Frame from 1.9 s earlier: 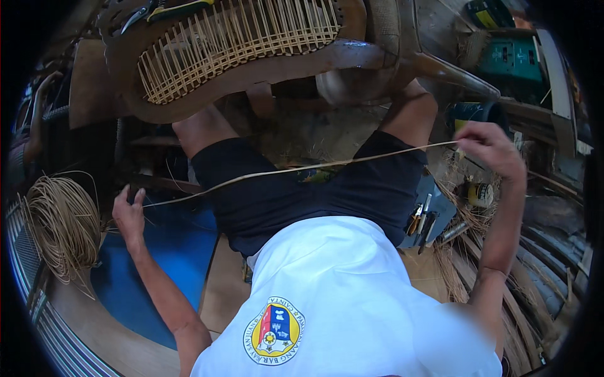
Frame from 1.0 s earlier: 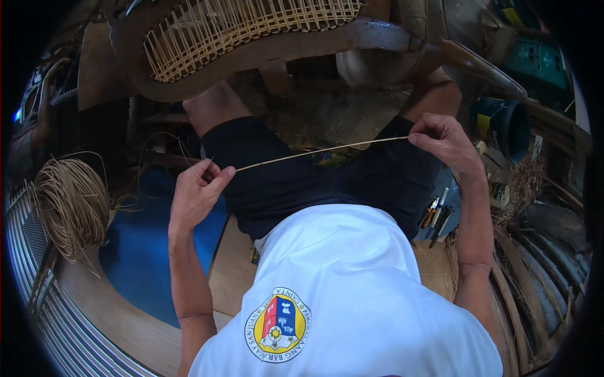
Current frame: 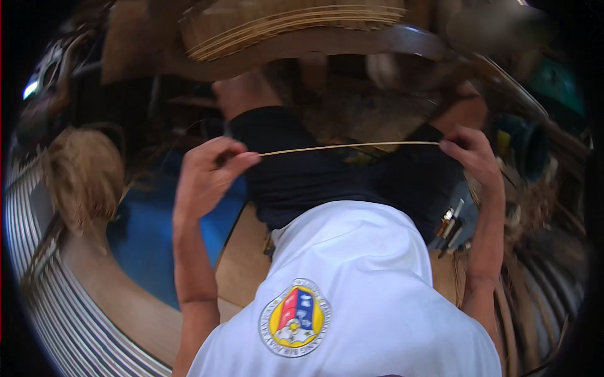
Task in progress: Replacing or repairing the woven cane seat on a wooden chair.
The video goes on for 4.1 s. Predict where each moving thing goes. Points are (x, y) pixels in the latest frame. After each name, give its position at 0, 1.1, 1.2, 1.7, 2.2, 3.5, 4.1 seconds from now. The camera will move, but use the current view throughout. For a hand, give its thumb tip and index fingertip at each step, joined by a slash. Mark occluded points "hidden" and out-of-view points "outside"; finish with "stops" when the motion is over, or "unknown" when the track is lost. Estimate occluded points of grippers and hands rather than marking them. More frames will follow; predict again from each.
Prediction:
thin rattan cane strand: (347, 145) (377, 149) (391, 163) (388, 154) (389, 123) (390, 124) (364, 160)
small steel knife: hidden hidden (227, 162) (304, 133) hidden hidden hidden
left hand: (250, 157)/(240, 161) (217, 178)/(216, 184) (239, 168)/(238, 173) (323, 139)/(318, 141) (236, 131)/(234, 132) (262, 131)/(259, 130) (311, 140)/(306, 136)
right hand: (443, 145)/(444, 145) (525, 148)/(528, 145) (546, 161)/(552, 152) (446, 167)/(448, 164) (549, 163)/(552, 162) (544, 163)/(543, 159) (375, 164)/(371, 165)

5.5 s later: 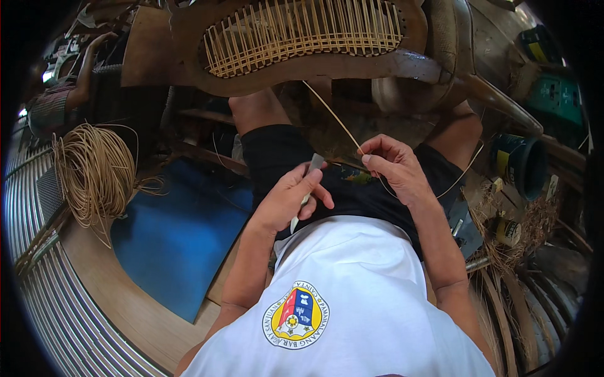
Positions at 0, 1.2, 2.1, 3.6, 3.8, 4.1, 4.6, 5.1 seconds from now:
thin rattan cane strand: (363, 155) (363, 143) (354, 156) (347, 147) (327, 143) (354, 138) (449, 109) (479, 85)
small steel knife: (306, 191) (284, 117) (315, 134) (296, 140) (269, 124) (170, 161) (300, 81) (309, 84)
left hand: (312, 167)/(322, 163) (303, 127)/(308, 122) (324, 127)/(323, 124) (320, 141)/(325, 130) (290, 131)/(295, 132) (187, 157)/(190, 147) (334, 86)/(344, 89) (349, 90)/(347, 84)
right hand: (365, 160)/(360, 154) (362, 146)/(360, 143) (347, 159)/(349, 166) (333, 144)/(333, 141) (334, 149)/(336, 146) (483, 157)/(482, 153) unknown

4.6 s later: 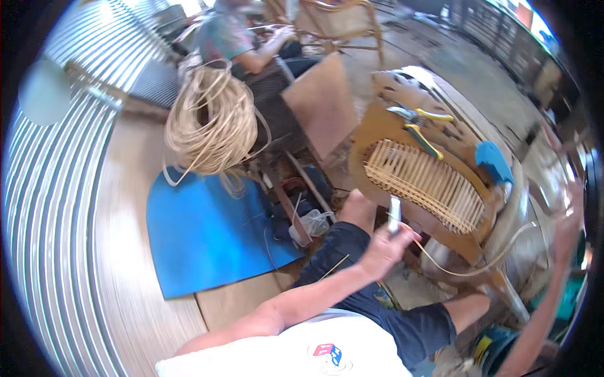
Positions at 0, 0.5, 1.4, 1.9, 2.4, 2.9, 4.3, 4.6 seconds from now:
thin rattan cane strand: (467, 274) (490, 265) (548, 265) (539, 234) (539, 240) hidden (501, 234) hidden
left hand: (410, 233)/(414, 238) (419, 241)/(420, 236) (351, 78)/(339, 90) (351, 79)/(337, 92) (347, 78)/(332, 93) (352, 94)/(342, 95) (344, 78)/(327, 92) (322, 79)/(314, 89)
right hand: (565, 192)/(567, 183) (432, 245)/(434, 236) (519, 270)/(518, 271) (519, 269)/(519, 268) (518, 271)/(519, 271) (517, 275)/(517, 276) (510, 276)/(511, 274) (502, 252)/(502, 252)

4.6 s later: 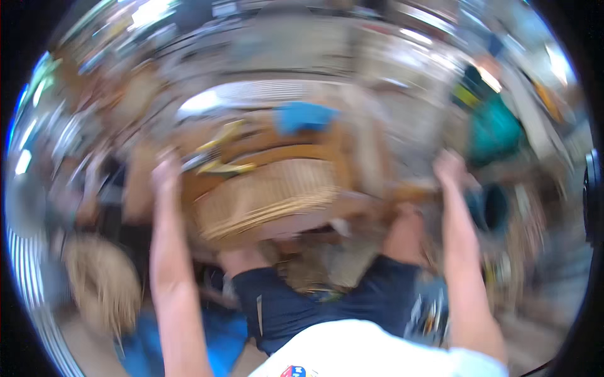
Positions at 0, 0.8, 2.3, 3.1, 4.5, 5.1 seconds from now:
thin rattan cane strand: hidden hidden (466, 129) (464, 125) (460, 112) (464, 114)
left hand: (169, 150)/(171, 160) (194, 133)/(199, 149) (183, 135)/(184, 151) (188, 133)/(190, 149) (190, 135)/(192, 151) (193, 133)/(195, 149)
right hand: (440, 161)/(440, 161) (468, 166)/(469, 166) (458, 178)/(457, 173) (460, 180)/(460, 177) (463, 170)/(463, 169) (468, 169)/(467, 168)

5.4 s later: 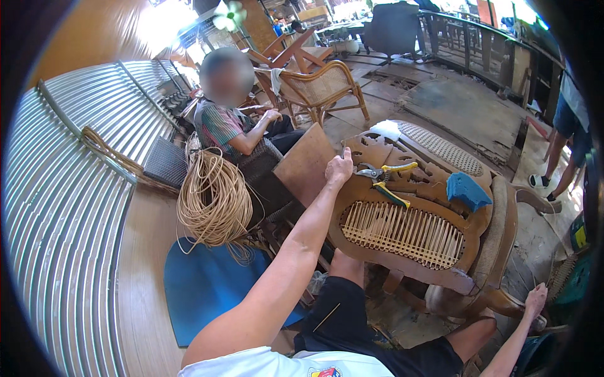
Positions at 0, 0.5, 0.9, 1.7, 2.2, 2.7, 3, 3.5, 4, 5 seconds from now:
thin rattan cane strand: (557, 238) (553, 237) (556, 241) (557, 240) (559, 239) (560, 239) (556, 240) (555, 253) (554, 268) (553, 267)

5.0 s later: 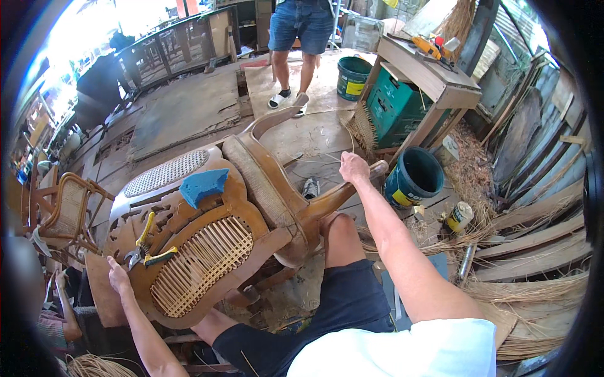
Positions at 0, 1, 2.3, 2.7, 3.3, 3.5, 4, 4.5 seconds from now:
thin rattan cane strand: (346, 132) (328, 132) hidden hidden hidden hidden hidden (342, 138)
right hand: (346, 161)/(345, 158) (346, 165)/(344, 163) (330, 161)/(330, 162) (356, 159)/(354, 159) (358, 156)/(357, 155) (337, 160)/(335, 158) (345, 170)/(345, 167) (335, 175)/(335, 171)

